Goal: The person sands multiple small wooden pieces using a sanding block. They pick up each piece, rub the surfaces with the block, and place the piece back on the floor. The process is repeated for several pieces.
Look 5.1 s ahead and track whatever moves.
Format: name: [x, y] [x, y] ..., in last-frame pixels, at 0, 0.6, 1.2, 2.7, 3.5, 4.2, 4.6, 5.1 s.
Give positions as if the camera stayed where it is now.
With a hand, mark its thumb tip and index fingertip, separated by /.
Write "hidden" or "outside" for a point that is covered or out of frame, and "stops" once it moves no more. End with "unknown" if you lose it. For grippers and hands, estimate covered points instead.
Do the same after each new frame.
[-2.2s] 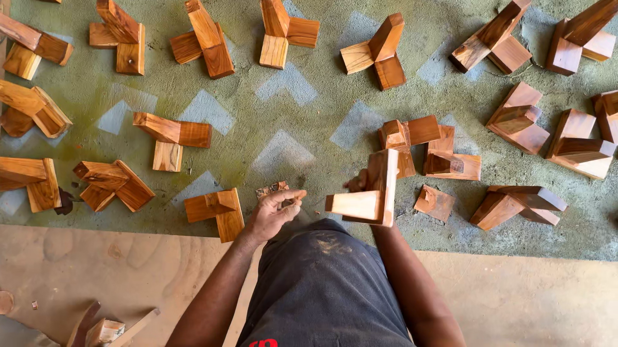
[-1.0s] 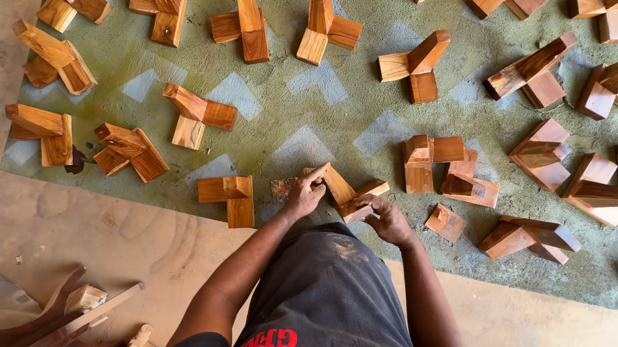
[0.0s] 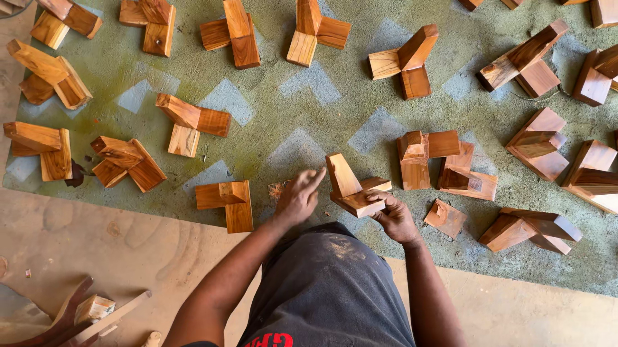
wooden furniture leg with L-shaped base: [352, 191] [350, 194] [343, 195] [340, 179] [337, 170] [335, 171] stops
left hand: [318, 190]/[325, 167] [319, 182]/[334, 164] [303, 194]/[306, 176] [307, 188]/[303, 188] [339, 181]/[346, 160] [331, 182]/[341, 173] [329, 199]/[342, 186] [331, 199]/[343, 181]
right hand: [367, 211]/[367, 198] [363, 216]/[362, 202] [357, 211]/[350, 198] [344, 191]/[347, 159] [362, 134]/[356, 137] [355, 133]/[351, 139] [357, 134]/[352, 142] [357, 137]/[351, 145]

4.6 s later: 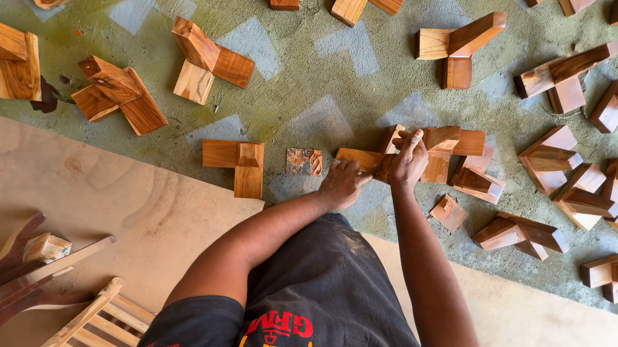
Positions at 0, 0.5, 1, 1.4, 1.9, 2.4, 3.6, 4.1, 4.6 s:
wooden furniture leg with L-shaped base: [377, 159] [376, 162] [379, 163] [378, 164] [377, 164] [378, 165] [371, 176] [374, 192] [377, 180]
left hand: [359, 184]/[373, 174] [361, 185]/[378, 169] [370, 187]/[379, 168] [362, 200]/[378, 176] [363, 190]/[370, 171] [353, 193]/[368, 179] [338, 199]/[345, 185] [353, 199]/[359, 179] [365, 191]/[371, 166]
right hand: [419, 129]/[400, 132] [417, 132]/[399, 135] [419, 131]/[401, 135] [418, 131]/[400, 136] [416, 131]/[399, 137] [418, 133]/[400, 138] [376, 179]/[390, 178] [366, 218]/[383, 198] [418, 196]/[410, 176]

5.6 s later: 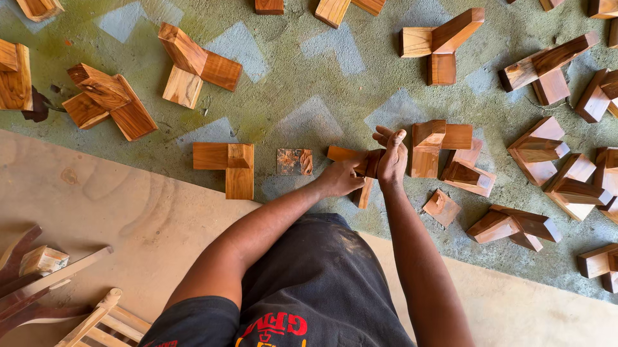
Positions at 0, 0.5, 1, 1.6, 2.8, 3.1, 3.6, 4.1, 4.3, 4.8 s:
wooden furniture leg with L-shaped base: [365, 166] [364, 164] [363, 164] [363, 164] [369, 169] [381, 170] [385, 176] [382, 176] [370, 175] [374, 165]
left hand: [366, 182]/[369, 162] [359, 194]/[367, 164] [354, 194]/[363, 166] [354, 199]/[362, 173] [317, 178]/[317, 152] [335, 177]/[339, 152] [370, 194]/[377, 173] [321, 175]/[324, 159] [314, 176]/[315, 160] [317, 181]/[317, 166]
right hand: [405, 130]/[379, 125] [403, 127]/[378, 125] [403, 130]/[377, 127] [401, 130]/[376, 128] [379, 179]/[398, 159] [378, 196]/[406, 177] [377, 201]/[400, 183] [405, 193]/[404, 178] [393, 186]/[383, 181] [390, 182]/[378, 181]

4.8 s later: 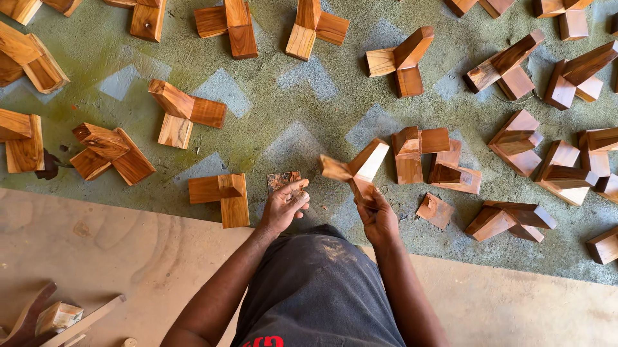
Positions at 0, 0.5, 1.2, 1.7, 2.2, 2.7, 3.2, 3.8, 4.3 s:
wooden furniture leg with L-shaped base: [357, 173] [361, 181] [365, 186] [371, 205] [369, 204] [373, 156] [332, 152] stops
wooden furniture leg with L-shaped base: [226, 193] [226, 193] [226, 193] [226, 193] [226, 193] [226, 193] [226, 193] [209, 179] [264, 150]
left hand: [305, 195]/[305, 181] [310, 195]/[310, 180] [316, 193]/[315, 178] [333, 197]/[334, 180] [345, 205]/[348, 188] [312, 202]/[315, 186] [261, 203]/[263, 187] [207, 200]/[213, 188] [238, 195]/[242, 181]
right hand: [377, 187]/[367, 188] [386, 200]/[381, 204] [390, 210]/[381, 209] [390, 224]/[376, 220] [370, 232]/[378, 222] [368, 180]/[376, 168] [287, 149]/[294, 119] [204, 182]/[209, 159] [269, 144]/[284, 133]

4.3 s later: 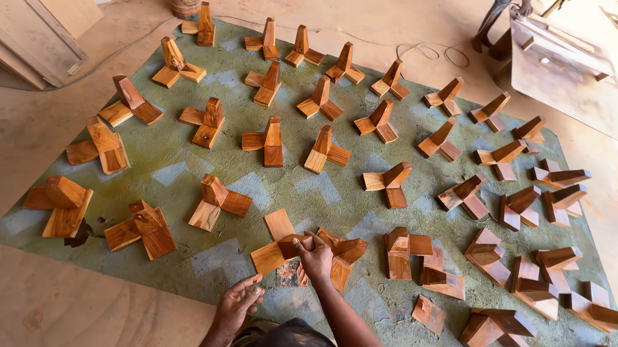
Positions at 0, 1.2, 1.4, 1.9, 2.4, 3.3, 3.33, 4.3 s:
wooden furniture leg with L-shaped base: [284, 246] [248, 237] [252, 233] [257, 221] [257, 221] [256, 222] [257, 221] [264, 209]
left hand: [257, 286]/[260, 273] [210, 242]/[219, 233] [219, 240]/[228, 230] [233, 240]/[242, 228] [245, 247]/[254, 225] [247, 260]/[257, 243] [247, 261]/[257, 244] [238, 224]/[241, 201]
right hand: [294, 240]/[305, 233] [252, 202]/[266, 214] [262, 191]/[272, 206] [273, 180]/[273, 190] [279, 184]/[278, 192] [278, 182]/[277, 192] [278, 183]/[278, 193] [278, 188]/[281, 188]

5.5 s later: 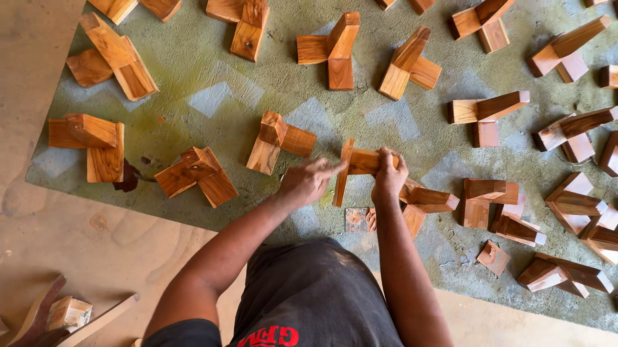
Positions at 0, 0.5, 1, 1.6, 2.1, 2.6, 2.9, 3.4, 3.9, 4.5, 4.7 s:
wooden furniture leg with L-shaped base: [356, 165] [340, 173] [333, 172] [333, 170] [333, 170] [332, 169] [332, 168] [332, 167] [339, 166] [332, 165] [331, 164]
left hand: [325, 174]/[340, 165] [315, 189]/[318, 168] [321, 193]/[325, 164] [311, 191]/[324, 167] [325, 187]/[327, 161] [321, 203]/[321, 178] [321, 187]/[324, 163] [325, 196]/[325, 170] [314, 187]/[313, 166] [319, 175]/[312, 152] [322, 172]/[315, 151]
right hand: [386, 146]/[385, 147] [343, 179]/[349, 166] [320, 198]/[323, 170] [321, 196]/[327, 167] [323, 196]/[329, 168] [322, 193]/[327, 167] [322, 193]/[328, 166] [323, 192]/[328, 165] [345, 157]/[357, 149] [312, 155]/[324, 142] [313, 151]/[324, 140]

